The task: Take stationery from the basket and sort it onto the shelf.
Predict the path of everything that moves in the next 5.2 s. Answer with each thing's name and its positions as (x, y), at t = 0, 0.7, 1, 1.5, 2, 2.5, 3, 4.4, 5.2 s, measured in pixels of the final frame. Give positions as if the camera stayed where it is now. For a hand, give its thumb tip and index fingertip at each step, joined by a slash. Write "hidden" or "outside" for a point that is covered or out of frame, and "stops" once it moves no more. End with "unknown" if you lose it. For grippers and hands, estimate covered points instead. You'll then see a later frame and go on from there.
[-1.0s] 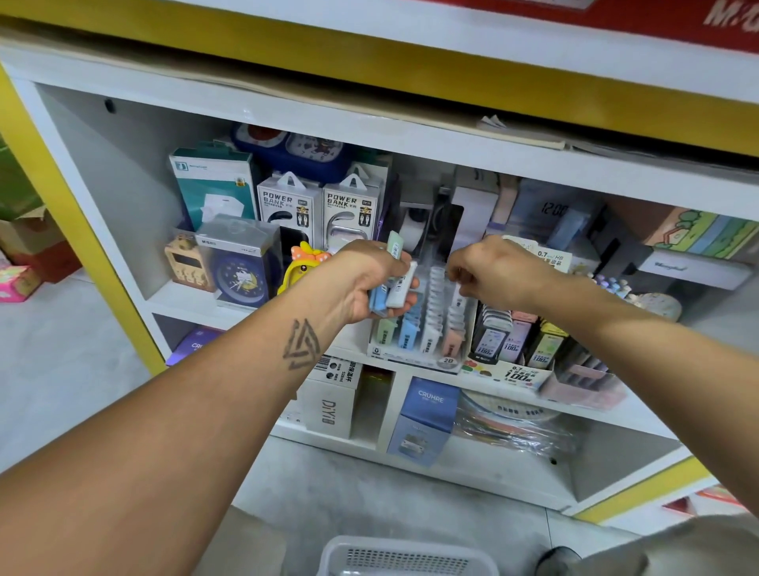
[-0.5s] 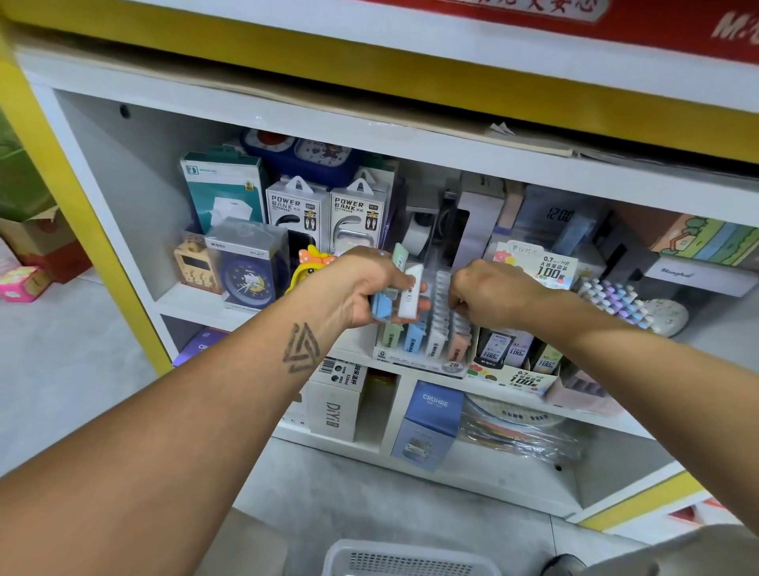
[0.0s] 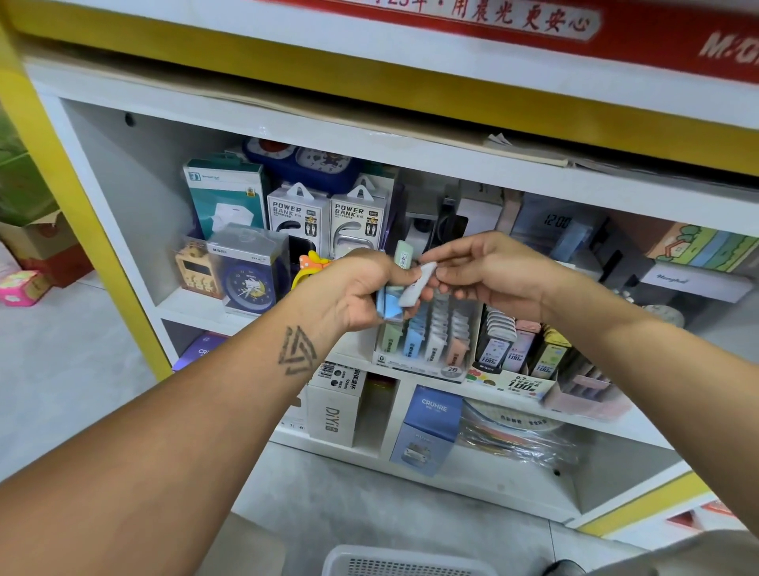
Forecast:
white pencil lead case: (417, 285) (468, 297) hidden hidden hidden hidden hidden hidden hidden
green pencil lead case: (403, 257) (405, 277) (412, 282) (413, 279) (412, 264) (406, 259) (409, 278) hidden hidden
blue pencil lead case: (393, 304) (396, 303) (396, 310) (392, 309) (380, 298) (354, 292) (369, 285) (426, 274) (417, 291)
blue pencil lead case: (381, 303) (386, 305) (385, 311) (381, 311) (372, 304) (364, 297) (357, 291) (372, 285) (385, 277)
left hand: (418, 284)/(430, 284) (415, 282)/(422, 284) (416, 288)/(425, 292) (411, 289)/(417, 283) (408, 277)/(410, 285) (380, 268)/(380, 267) (366, 270)/(378, 270) (403, 269)/(407, 272) (387, 264)/(397, 264)
right hand: (439, 280)/(422, 265) (476, 281)/(466, 277) (468, 293)/(456, 289) (462, 295)/(451, 295) (412, 263)/(415, 262) (424, 248)/(421, 243) (425, 272)/(414, 268) (439, 277)/(436, 265) (423, 287)/(419, 281)

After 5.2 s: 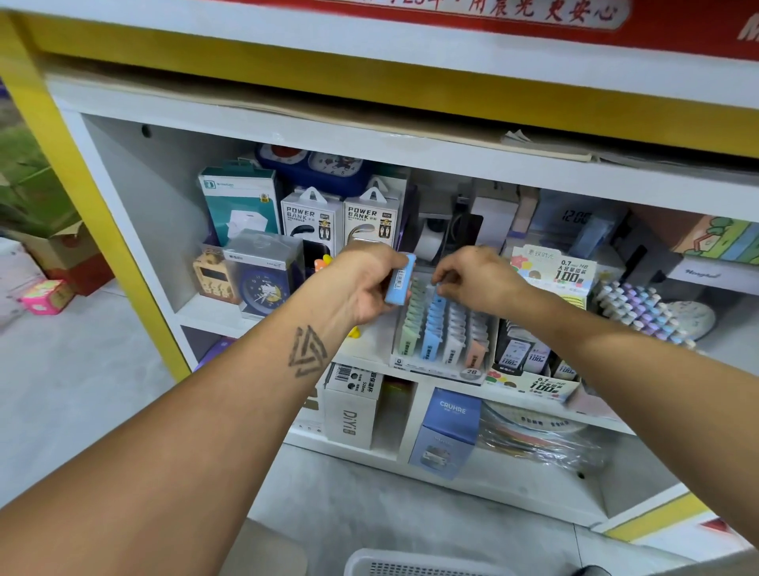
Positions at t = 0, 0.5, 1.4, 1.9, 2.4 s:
blue pencil lead case: (401, 279) (401, 283) (437, 297) hidden hidden
left hand: (402, 266)/(413, 266) (398, 273)/(408, 265) (430, 328)/(435, 308) (454, 317)/(449, 289) (472, 329)/(465, 296)
right hand: (439, 288)/(434, 283) (436, 298)/(433, 295) (451, 283)/(444, 278) (464, 273)/(441, 263) (501, 325)/(513, 282)

